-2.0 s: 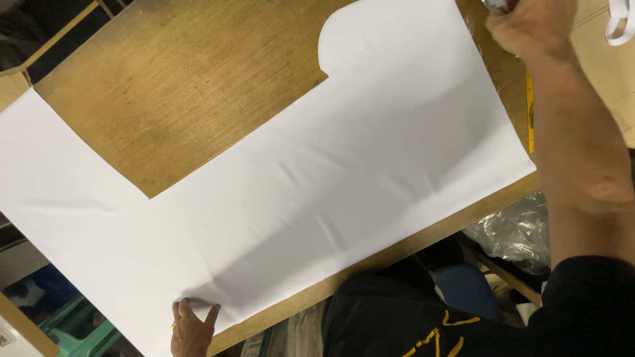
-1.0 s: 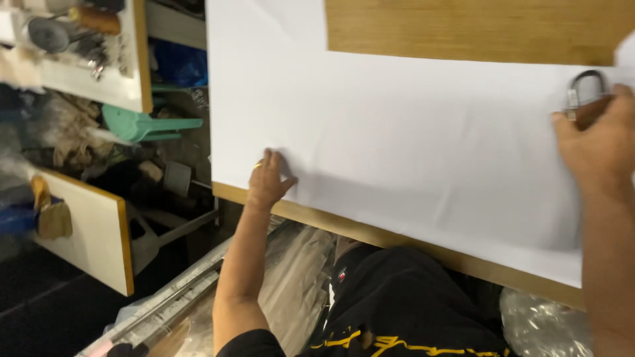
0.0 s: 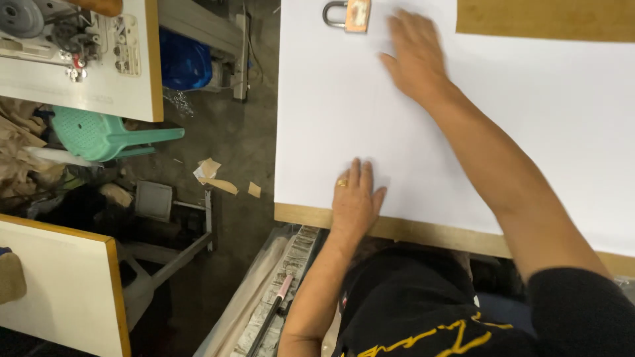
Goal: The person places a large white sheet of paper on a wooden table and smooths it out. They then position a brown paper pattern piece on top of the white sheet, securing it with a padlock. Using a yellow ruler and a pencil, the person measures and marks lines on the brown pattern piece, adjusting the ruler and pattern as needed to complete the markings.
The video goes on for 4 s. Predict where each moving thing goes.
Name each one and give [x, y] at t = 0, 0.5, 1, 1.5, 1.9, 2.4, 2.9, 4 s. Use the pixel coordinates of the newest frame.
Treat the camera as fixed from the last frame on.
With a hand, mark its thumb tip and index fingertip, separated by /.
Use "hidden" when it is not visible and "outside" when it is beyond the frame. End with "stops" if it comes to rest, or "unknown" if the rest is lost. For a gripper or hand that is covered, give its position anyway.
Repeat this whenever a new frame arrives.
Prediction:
left hand: [380, 191]/[363, 165] [351, 196]/[324, 172] [436, 210]/[419, 179] [383, 197]/[356, 174] [345, 200]/[311, 177] [326, 206]/[298, 188] [466, 218]/[459, 184] [588, 216]/[575, 177]
right hand: [382, 66]/[390, 28] [497, 212]/[536, 191] [458, 215]/[498, 186] [444, 216]/[473, 180] [394, 214]/[419, 175] [398, 215]/[422, 180] [612, 219]/outside outside

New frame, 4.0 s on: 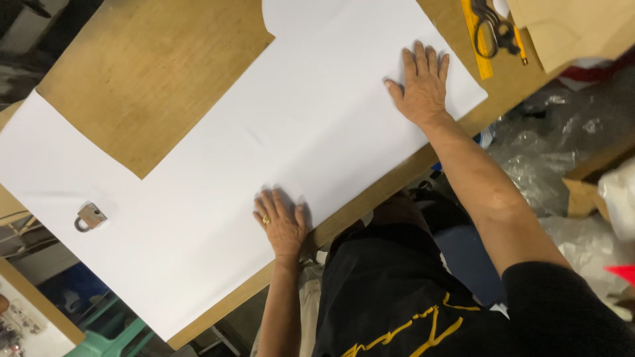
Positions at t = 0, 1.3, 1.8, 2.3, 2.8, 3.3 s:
brown paper pattern piece: [575, 28] [575, 28] [575, 28] outside [542, 0] [447, 34]
left hand: [301, 204]/[273, 188] outside [429, 67]/[429, 43] [435, 92]/[437, 76] outside outside
right hand: [387, 82]/[405, 51] [386, 66]/[401, 32] [495, 18]/outside outside outside [474, 109]/[463, 78]

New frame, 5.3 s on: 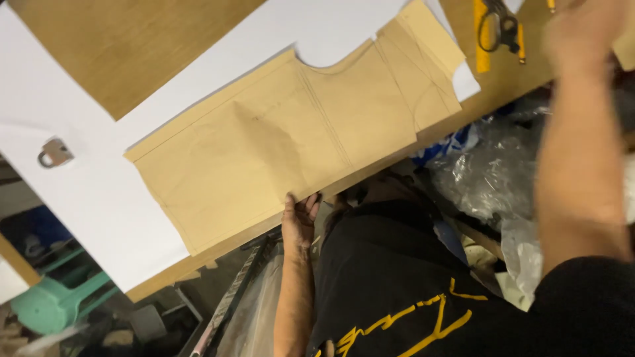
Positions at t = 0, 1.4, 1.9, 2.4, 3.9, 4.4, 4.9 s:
brown paper pattern piece: [298, 139] [317, 136] [322, 132] [335, 124] [254, 168] stops
left hand: [288, 195]/[303, 194] [261, 219]/[267, 222] [265, 216]/[271, 220] [271, 211]/[275, 215] [207, 272]/[218, 263] unknown
right hand: outside [461, 101]/[460, 102] [489, 84]/[485, 55] [487, 74]/[497, 72] unknown

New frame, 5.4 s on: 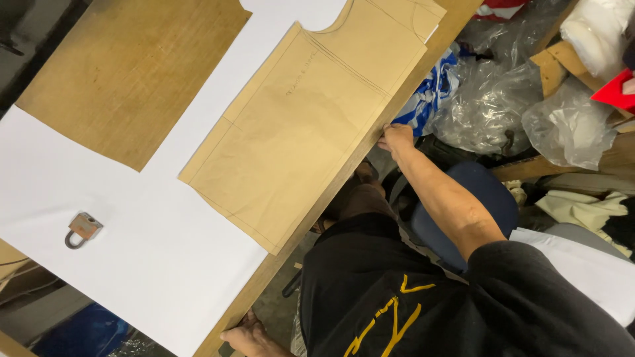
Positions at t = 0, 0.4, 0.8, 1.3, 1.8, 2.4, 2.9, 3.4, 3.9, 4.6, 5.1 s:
brown paper pattern piece: [308, 114] [308, 114] [308, 114] [332, 89] [331, 88] [330, 92] [326, 99] [321, 105] [315, 110] [309, 116] [333, 110]
left hand: [220, 338]/[240, 319] [216, 336]/[226, 317] [284, 271]/[292, 269] [374, 130]/[358, 115] [369, 124]/[359, 113] [374, 121]/[370, 111] [375, 122]/[370, 110] [377, 122]/[370, 110] [377, 122]/[371, 110] [377, 120]/[372, 109] [376, 136]/[358, 125]
right hand: [385, 123]/[389, 126] [383, 124]/[384, 128] [391, 119]/[395, 125] [436, 9]/outside [431, 3]/[430, 2] [437, 7]/[436, 5] [437, 10]/[437, 5] [436, 14]/[438, 7] [436, 14]/[438, 7] [411, 81]/[407, 54] [413, 75]/[408, 54]

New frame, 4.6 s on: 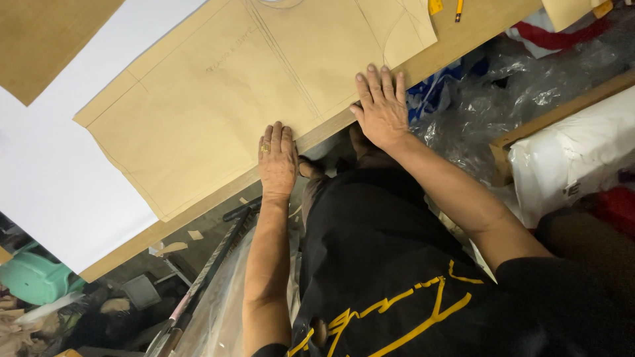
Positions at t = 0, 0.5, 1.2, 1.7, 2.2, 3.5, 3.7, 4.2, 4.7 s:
brown paper pattern piece: [248, 87] [284, 86] [256, 101] [258, 98] [282, 85] stops
left hand: [291, 140]/[288, 127] [287, 155]/[270, 138] [165, 223]/[158, 226] [164, 216]/[154, 217] [190, 202]/[163, 208] [240, 147]/[208, 132] [280, 110]/[248, 82] [274, 104]/[247, 79] [273, 104]/[245, 81]
right hand: [350, 108]/[358, 74] [353, 104]/[358, 74] [348, 88]/[375, 86] [344, 88]/[377, 82] [346, 85]/[380, 80] [334, 103]/[359, 67] [335, 101]/[358, 65] [331, 100]/[367, 70] [344, 87]/[365, 70]

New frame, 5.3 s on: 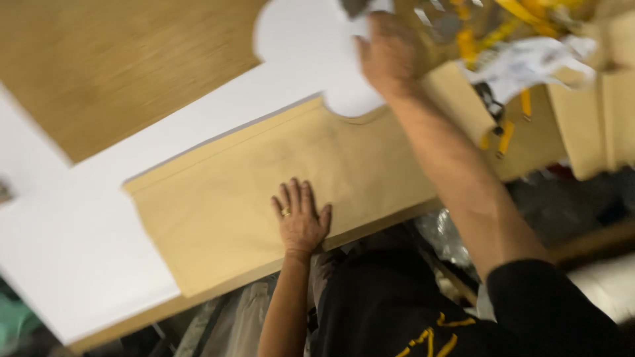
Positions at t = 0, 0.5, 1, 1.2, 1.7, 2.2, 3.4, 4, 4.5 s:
steel padlock: [439, 24] [439, 24] [423, 86] [418, 107] [387, 157] stops
yellow ruler: [485, 142] [485, 142] [485, 142] [485, 142] [485, 142] [485, 142] [485, 142] [473, 105] [486, 134]
right hand: [358, 41]/[373, 17] [493, 98]/[504, 87] unknown

